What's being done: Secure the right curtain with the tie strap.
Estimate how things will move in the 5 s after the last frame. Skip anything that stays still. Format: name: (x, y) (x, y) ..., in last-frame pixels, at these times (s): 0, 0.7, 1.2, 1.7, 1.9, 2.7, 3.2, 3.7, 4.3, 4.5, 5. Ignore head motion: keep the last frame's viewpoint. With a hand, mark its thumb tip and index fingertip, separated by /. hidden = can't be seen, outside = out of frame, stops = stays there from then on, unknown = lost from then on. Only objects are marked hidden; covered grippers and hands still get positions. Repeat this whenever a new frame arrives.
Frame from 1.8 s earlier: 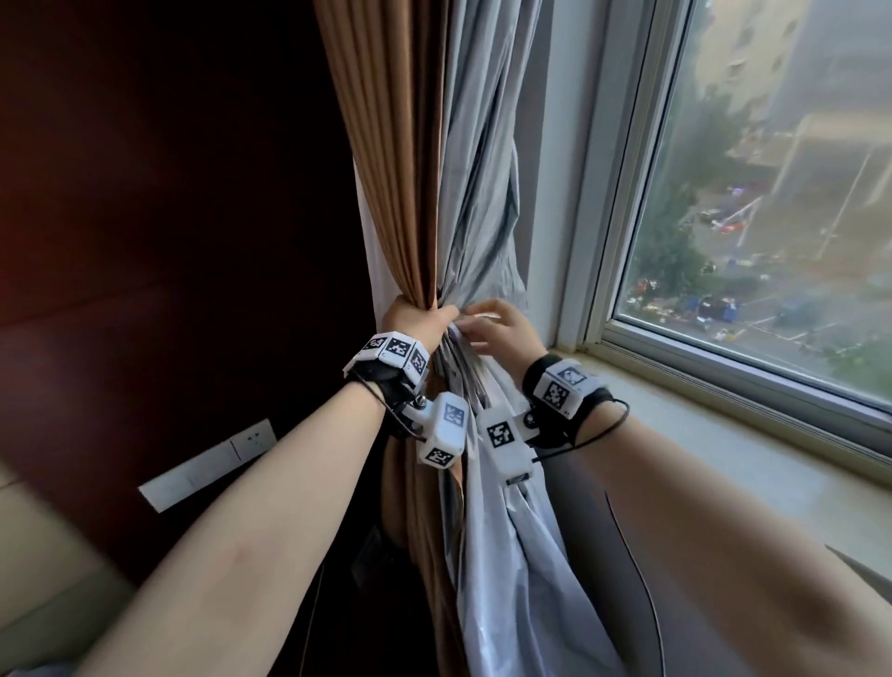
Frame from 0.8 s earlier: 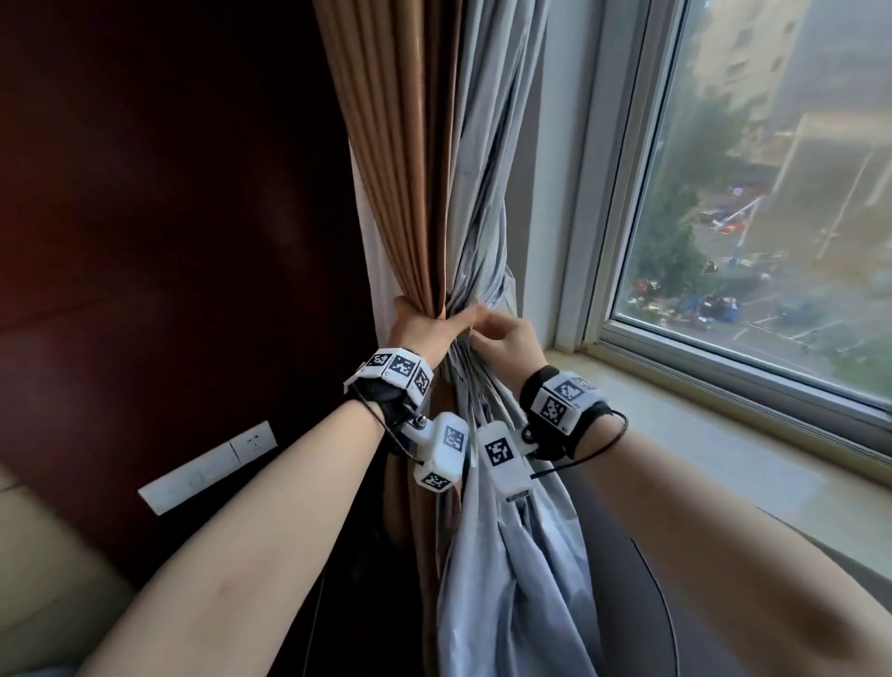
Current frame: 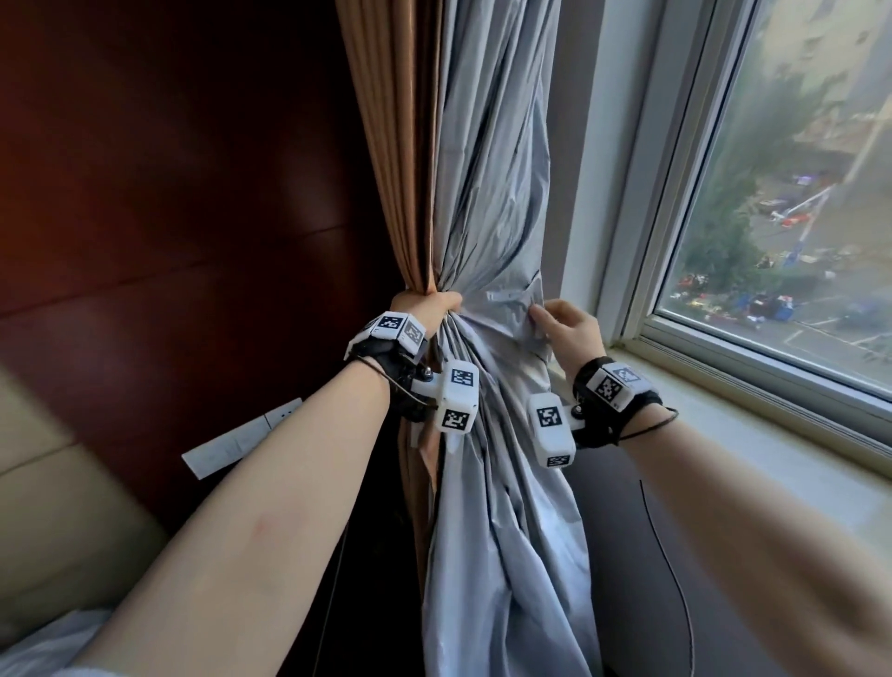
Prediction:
brown curtain with silver lining: (453, 282) (460, 288) (455, 280) (460, 287) (468, 288) (483, 284) (499, 301) (499, 306) (516, 308) (510, 302) (501, 299)
left hand: (458, 304)/(450, 306) (479, 312)/(454, 317) (465, 317)/(450, 320) (472, 321)/(465, 323) (497, 316)/(492, 319) (529, 299)/(477, 314) (474, 346)/(463, 343) (483, 350)/(461, 337) (530, 339)/(529, 347) (532, 335)/(547, 333) (529, 325)/(535, 320)
right hand: (534, 309)/(534, 318) (481, 335)/(480, 328) (492, 290)/(477, 317) (461, 339)/(461, 311) (456, 343)/(452, 314) (469, 322)/(466, 305) (482, 334)/(481, 314) (485, 342)/(479, 329) (504, 356)/(489, 323) (492, 346)/(490, 308) (497, 356)/(521, 369)

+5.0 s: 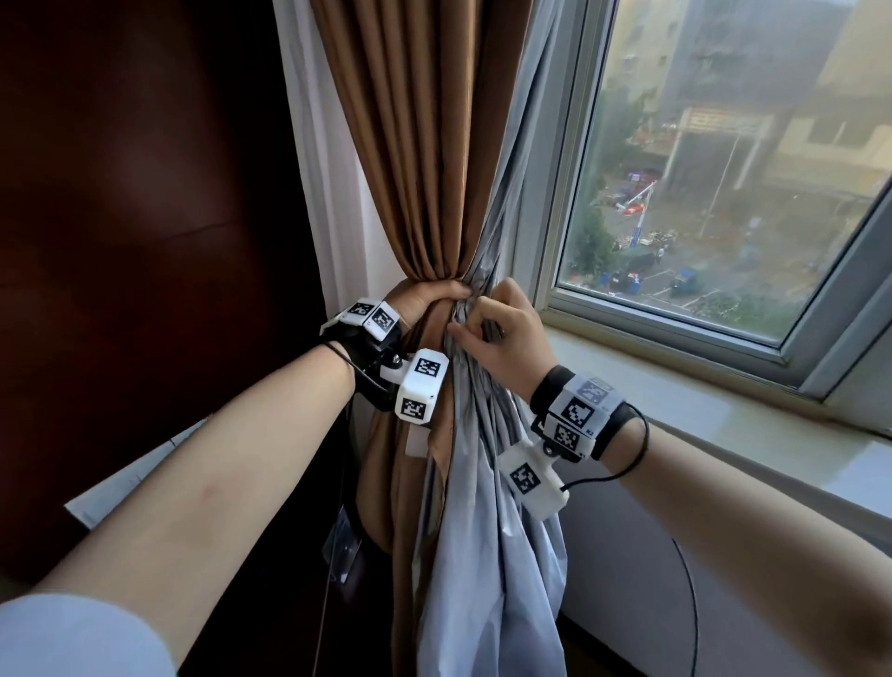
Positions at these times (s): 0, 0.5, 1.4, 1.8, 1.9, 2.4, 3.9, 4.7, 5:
brown curtain with silver lining: (449, 272) (433, 276) (418, 273) (432, 274) (433, 276) (433, 273) (427, 287) stops
brown fabric tie strap: (442, 426) (442, 426) (490, 399) (469, 388) (457, 394) (454, 383) (446, 371) (434, 398) (425, 385)
left hand: (481, 292)/(479, 290) (470, 298)/(457, 307) (438, 302)/(439, 305) (449, 307)/(454, 308) (445, 313)/(454, 308) (452, 293)/(449, 287) (395, 286)/(397, 318) (370, 392)/(367, 383) (352, 345)/(331, 356)
right hand: (454, 324)/(477, 334) (423, 390)/(440, 355) (535, 395)/(551, 391) (501, 325)/(497, 325) (484, 328)/(478, 308) (480, 285)/(450, 290) (415, 318)/(405, 292) (418, 325)/(408, 303) (418, 316)/(414, 296)

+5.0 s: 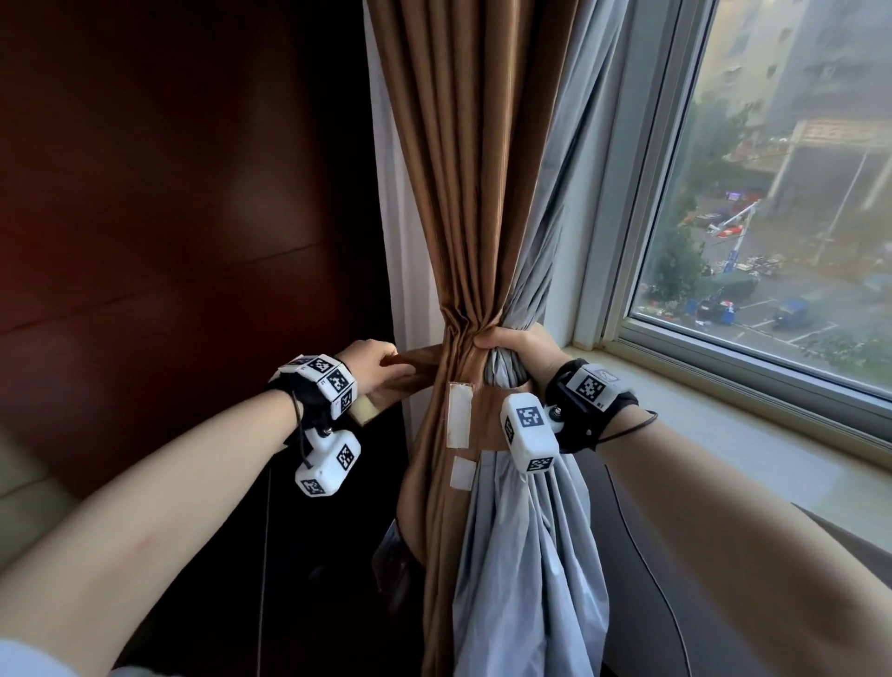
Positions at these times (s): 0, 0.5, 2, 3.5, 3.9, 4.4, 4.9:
brown curtain with silver lining: (485, 313) (480, 300) (501, 295) (501, 303) (501, 313) stops
brown fabric tie strap: (477, 415) (433, 384) (479, 377) (501, 385) (513, 390) (505, 391) (505, 388)
left hand: (412, 366)/(391, 376) (378, 394)/(356, 389) (448, 382)/(441, 386) (495, 383)/(459, 355) (522, 381)/(447, 319) (498, 372)/(443, 333) (496, 406)/(446, 342)
right hand: (475, 345)/(474, 324) (467, 328)/(481, 307) (480, 312)/(512, 301) (489, 321)/(500, 299) (493, 334)/(501, 308) stops

